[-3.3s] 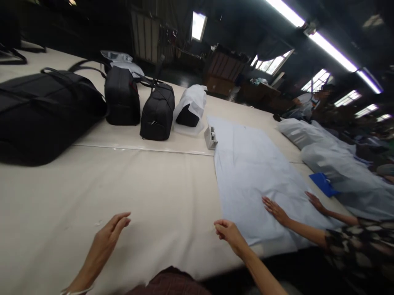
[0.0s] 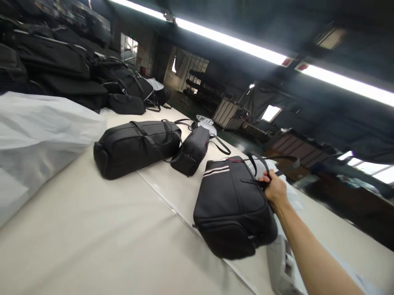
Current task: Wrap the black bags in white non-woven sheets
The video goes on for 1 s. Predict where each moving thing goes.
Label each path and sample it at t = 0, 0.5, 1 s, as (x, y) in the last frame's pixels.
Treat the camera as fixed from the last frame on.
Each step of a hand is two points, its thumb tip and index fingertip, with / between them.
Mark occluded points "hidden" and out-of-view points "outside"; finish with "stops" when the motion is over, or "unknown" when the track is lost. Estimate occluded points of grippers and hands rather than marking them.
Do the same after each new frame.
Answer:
black duffel bag with white stripes: (233, 206) outside hidden
right hand: (268, 162)/(265, 173) outside unknown

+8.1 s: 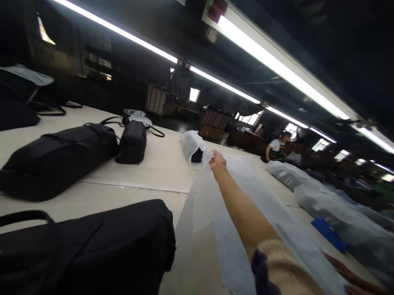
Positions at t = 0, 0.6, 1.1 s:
black duffel bag with white stripes: (92, 254) (81, 257) (62, 262)

